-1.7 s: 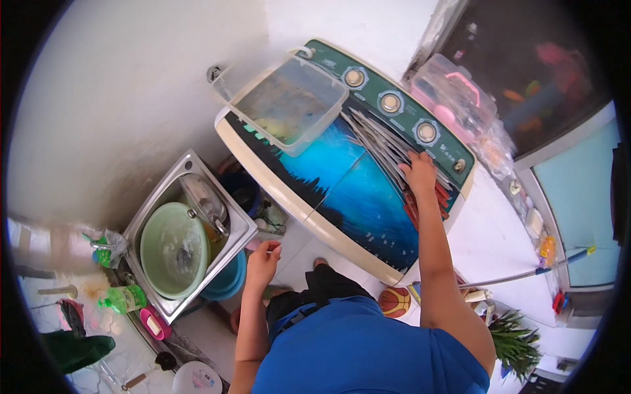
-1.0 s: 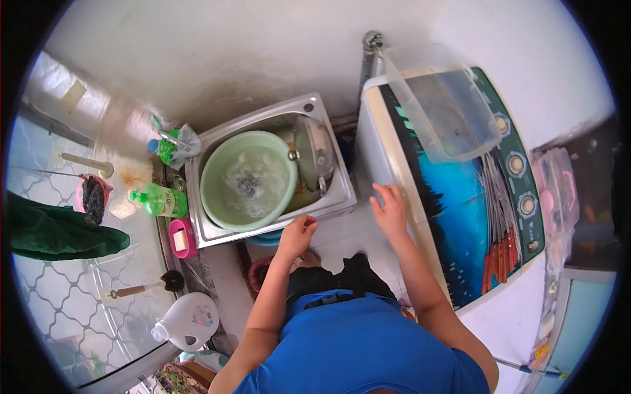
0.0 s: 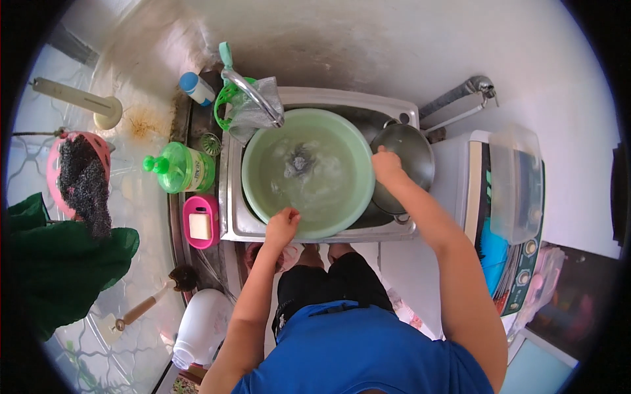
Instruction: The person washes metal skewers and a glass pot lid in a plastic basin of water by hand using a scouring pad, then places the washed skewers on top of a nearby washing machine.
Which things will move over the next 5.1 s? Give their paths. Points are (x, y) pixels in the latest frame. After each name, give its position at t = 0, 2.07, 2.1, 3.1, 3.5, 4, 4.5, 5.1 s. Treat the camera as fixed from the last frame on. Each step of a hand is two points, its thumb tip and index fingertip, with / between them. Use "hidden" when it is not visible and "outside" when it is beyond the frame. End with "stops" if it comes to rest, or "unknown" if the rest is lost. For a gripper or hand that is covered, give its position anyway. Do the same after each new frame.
glass pot lid with metal knob: (392, 167) (292, 177) (293, 176) (288, 181) (298, 175) (307, 179) stops
gray steel wool scouring pad: (300, 161) (259, 166) (261, 159) (263, 185) (316, 138) (300, 138) (302, 142) (288, 140)
left hand: (298, 216)/(296, 212) (285, 208)/(269, 196) (287, 205)/(269, 194) (287, 214)/(273, 201) (288, 209)/(280, 194) (297, 199)/(284, 177) (299, 204)/(280, 184) (299, 201)/(275, 182)
right hand: (383, 169)/(382, 162) (255, 184)/(257, 167) (255, 170)/(259, 157) (263, 191)/(267, 178) (311, 146)/(318, 137) (284, 149)/(292, 141) (299, 145)/(304, 136) (278, 150)/(283, 142)

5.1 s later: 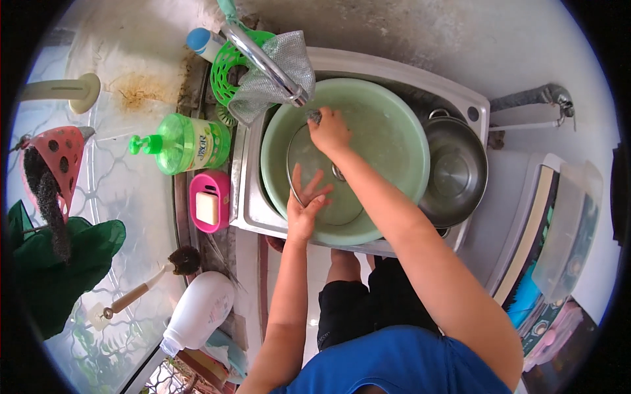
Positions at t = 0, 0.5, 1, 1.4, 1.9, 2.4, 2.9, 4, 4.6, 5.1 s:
glass pot lid with metal knob: (328, 172) (316, 168) (323, 171) (313, 185) (313, 185) (313, 185) (339, 164) (318, 175) (302, 183) (295, 187)
gray steel wool scouring pad: (317, 118) (341, 180) (352, 133) (333, 162) (189, 143) (254, 160) (370, 172) (351, 165) (286, 139) (265, 201)
left hand: (321, 198)/(295, 170) (292, 183)/(293, 172) (305, 182)/(298, 181) (242, 190)/(227, 178) (146, 111)/(153, 115) (147, 133)/(136, 124) (307, 151)/(290, 156) (306, 203)/(283, 165) (307, 212)/(279, 188) (296, 215)/(271, 194)
right hand: (303, 129)/(312, 120) (338, 187)/(348, 172) (346, 133)/(348, 120) (325, 152)/(324, 144) (189, 120)/(177, 133) (258, 140)/(242, 149) (380, 159)/(365, 159) (363, 147)/(345, 150) (281, 154)/(283, 141) (271, 207)/(267, 192)

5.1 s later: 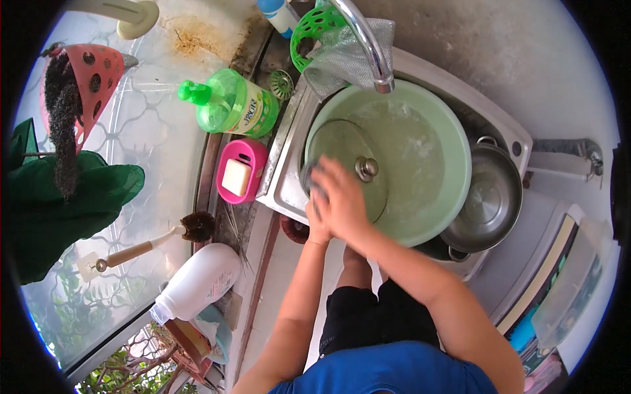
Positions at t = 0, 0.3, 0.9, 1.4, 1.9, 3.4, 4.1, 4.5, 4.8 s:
glass pot lid with metal knob: (350, 172) (355, 172) (359, 169) (351, 172) (368, 166) (365, 168) (377, 162) (366, 158) (374, 157)
gray steel wool scouring pad: (313, 177) (322, 139) (346, 118) (312, 176) (352, 117) (344, 115) (382, 108) (344, 134) (363, 105)
left hand: (339, 202)/(318, 172) (342, 198)/(326, 171) (350, 198)/(329, 165) (340, 199)/(323, 173) (351, 199)/(329, 166) (360, 210)/(337, 174) (358, 194)/(340, 155) (351, 191)/(336, 161) (359, 188)/(348, 160)
right hand: (317, 186)/(318, 168) (322, 157)/(324, 144) (335, 137)/(341, 127) (319, 175)/(321, 160) (338, 131)/(346, 124) (331, 116)/(335, 102) (361, 121)/(371, 112) (338, 145)/(346, 133) (346, 119)/(356, 109)

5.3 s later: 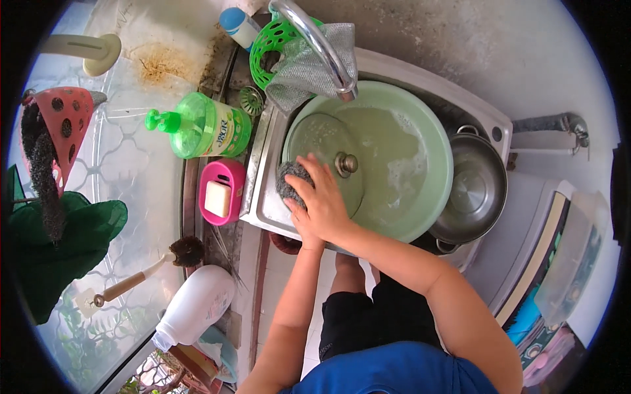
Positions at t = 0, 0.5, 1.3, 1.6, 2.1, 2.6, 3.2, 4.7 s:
glass pot lid with metal knob: (328, 165) (339, 164) (334, 171) (344, 167) (336, 168) (342, 166) (335, 163) (339, 168)
gray steel wool scouring pad: (293, 181) (330, 116) (310, 165) (314, 137) (314, 171) (371, 191) (351, 189) (331, 112)
left hand: (327, 198)/(311, 181) (332, 192)/(316, 176) (317, 195)/(310, 185) (314, 193)/(309, 181) (305, 195)/(305, 185) (312, 190)/(316, 185) (304, 189)/(309, 191) (308, 186)/(312, 190)
right hand: (297, 179)/(303, 162) (321, 130)/(327, 121) (308, 174)/(311, 155) (305, 150)/(313, 133) (314, 174)/(316, 157) (366, 192)/(370, 184) (357, 177)/(361, 172) (317, 124)/(326, 114)

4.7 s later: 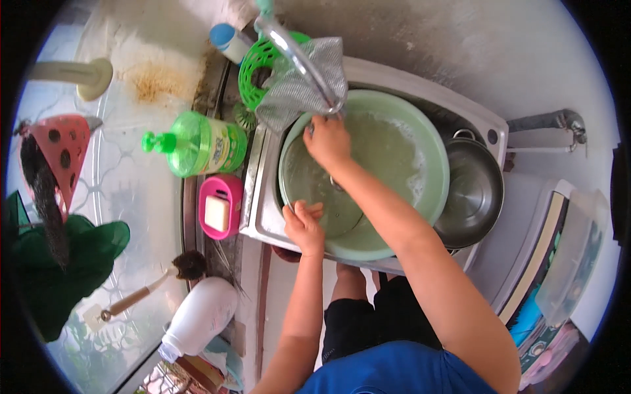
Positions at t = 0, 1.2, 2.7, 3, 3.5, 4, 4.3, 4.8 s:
glass pot lid with metal knob: (325, 184) (340, 186) (325, 185) (329, 183) (325, 183) (328, 180) (324, 182) (331, 180)
gray steel wool scouring pad: (313, 129) (329, 202) (294, 168) (295, 156) (306, 203) (312, 179) (310, 197) (319, 168)
left hand: (296, 204)/(300, 208) (338, 212)/(329, 199) (289, 206)/(298, 204) (287, 209)/(302, 205) (286, 208)/(300, 206) (294, 200)/(299, 203) (290, 201)/(296, 205) (294, 199)/(302, 202)
right hand: (300, 143)/(308, 132) (330, 205)/(324, 193) (293, 173)/(295, 164) (291, 167)/(294, 158) (302, 203)/(302, 191) (310, 181)/(319, 162) (307, 195)/(317, 177) (315, 178)/(321, 155)

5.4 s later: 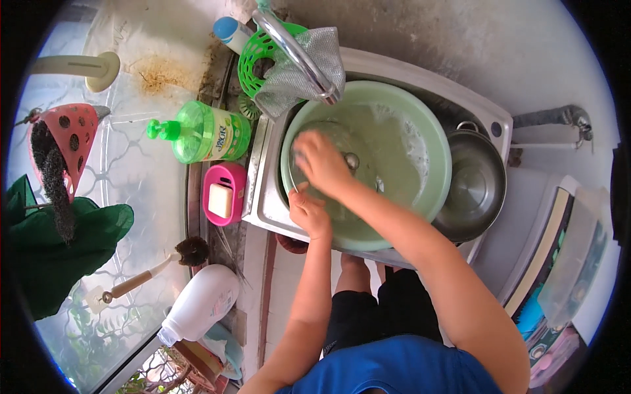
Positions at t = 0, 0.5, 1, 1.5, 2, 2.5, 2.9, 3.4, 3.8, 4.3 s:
glass pot lid with metal knob: (334, 168) (340, 166) (333, 166) (344, 163) (342, 167) (339, 162) (339, 164) (334, 166) (335, 167) (351, 166)
gray steel wool scouring pad: (301, 156) (333, 195) (295, 159) (332, 120) (330, 123) (301, 159) (313, 131) (299, 142) (327, 148) (371, 158)
left hand: (295, 190)/(310, 186) (299, 187)/(310, 185) (302, 184)/(307, 189) (309, 179)/(315, 184) (315, 188)/(318, 192) (329, 193)/(319, 180) (330, 187)/(319, 180) (328, 189)/(314, 179) (331, 190)/(318, 183) (352, 204)/(342, 197)
right hand: (304, 160)/(305, 150) (331, 201)/(327, 184) (294, 163)/(300, 147) (323, 131)/(323, 122) (326, 125)/(318, 117) (309, 168)/(302, 157) (305, 143)/(302, 128) (296, 152)/(300, 136) (287, 174)/(288, 165) (327, 169)/(330, 167)

